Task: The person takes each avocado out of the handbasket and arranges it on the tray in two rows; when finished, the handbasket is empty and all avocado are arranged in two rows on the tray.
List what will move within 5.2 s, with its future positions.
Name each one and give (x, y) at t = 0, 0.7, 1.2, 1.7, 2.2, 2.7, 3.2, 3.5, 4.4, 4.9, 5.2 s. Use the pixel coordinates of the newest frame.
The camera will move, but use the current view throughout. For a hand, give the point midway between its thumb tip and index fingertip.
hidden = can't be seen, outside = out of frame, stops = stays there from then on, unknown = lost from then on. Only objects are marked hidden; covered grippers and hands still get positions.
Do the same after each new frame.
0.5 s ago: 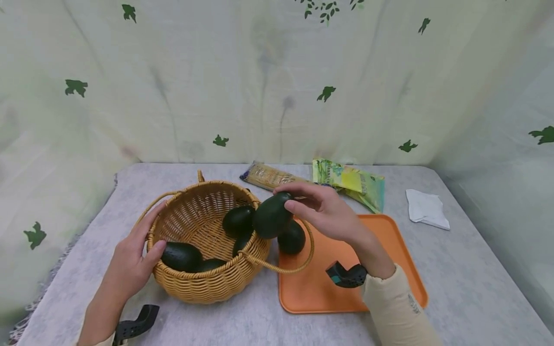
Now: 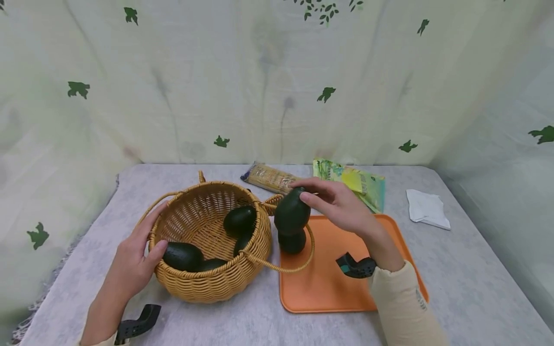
dark green avocado: (292, 211) (311, 207) (316, 211) (317, 224) (316, 234) stops
right hand: (288, 192) (306, 189) (309, 194) (305, 207) (303, 216) (305, 215) (306, 216) (306, 220) (306, 208) (298, 202) (290, 197)

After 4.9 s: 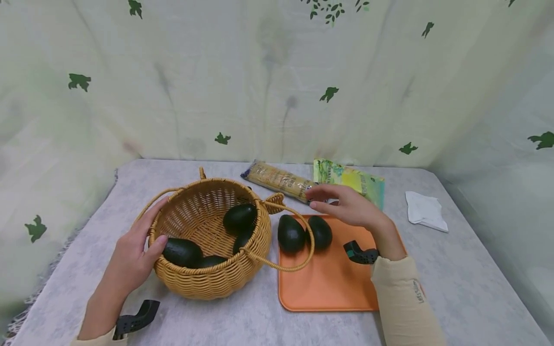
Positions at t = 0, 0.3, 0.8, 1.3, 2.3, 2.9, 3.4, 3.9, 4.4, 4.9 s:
dark green avocado: (239, 218) (239, 218) (239, 218) (239, 218) (239, 218) (239, 218) (239, 218) (239, 218) (223, 235) (225, 238)
right hand: (299, 201) (291, 196) (269, 185) (236, 188) (195, 206) (190, 210) (193, 216) (196, 217) (196, 220) (190, 227)

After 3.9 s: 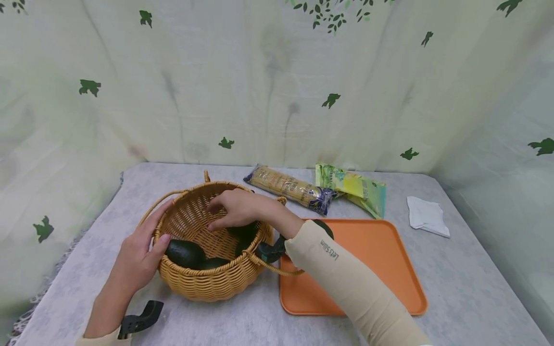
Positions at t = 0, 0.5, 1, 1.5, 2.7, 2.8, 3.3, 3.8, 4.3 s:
dark green avocado: (241, 230) (228, 235) (229, 238) (228, 236) (222, 242) (222, 242) (220, 241) (220, 242) (217, 248)
right hand: (200, 219) (200, 221) (194, 228) (181, 215) (196, 228) (197, 228) (198, 230) (195, 232) (198, 240)

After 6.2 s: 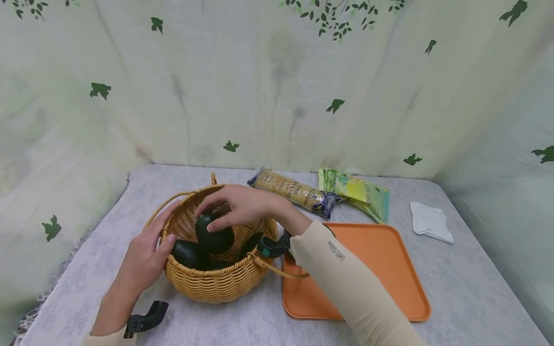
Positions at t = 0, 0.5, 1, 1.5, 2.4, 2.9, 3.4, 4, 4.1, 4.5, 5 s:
dark green avocado: (214, 233) (221, 233) (226, 232) (231, 233) (255, 226) (269, 229) (282, 227) (303, 221) (306, 221) (319, 218) (333, 219)
right hand: (195, 223) (202, 221) (212, 220) (220, 220) (250, 211) (266, 215) (278, 214) (297, 206) (300, 206) (312, 205) (325, 204)

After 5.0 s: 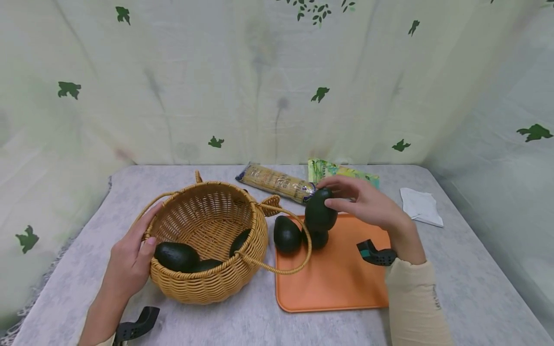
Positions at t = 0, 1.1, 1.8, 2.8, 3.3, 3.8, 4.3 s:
dark green avocado: (320, 210) (339, 220) (340, 225) (340, 230) stops
right hand: (312, 196) (327, 207) (326, 210) (327, 213) (326, 208) (322, 201) (308, 191)

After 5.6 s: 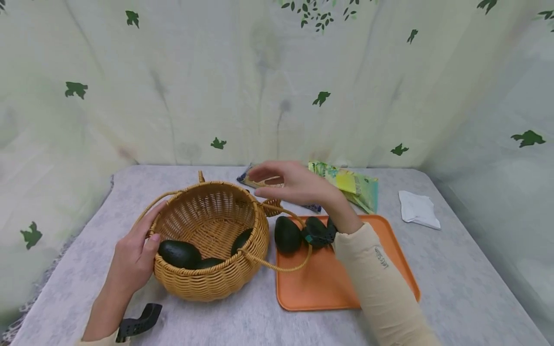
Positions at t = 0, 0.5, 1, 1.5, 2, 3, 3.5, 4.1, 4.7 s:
right hand: (243, 185) (213, 188) (186, 203) (172, 224) (165, 234) (163, 246) (171, 243) (176, 244) (177, 244)

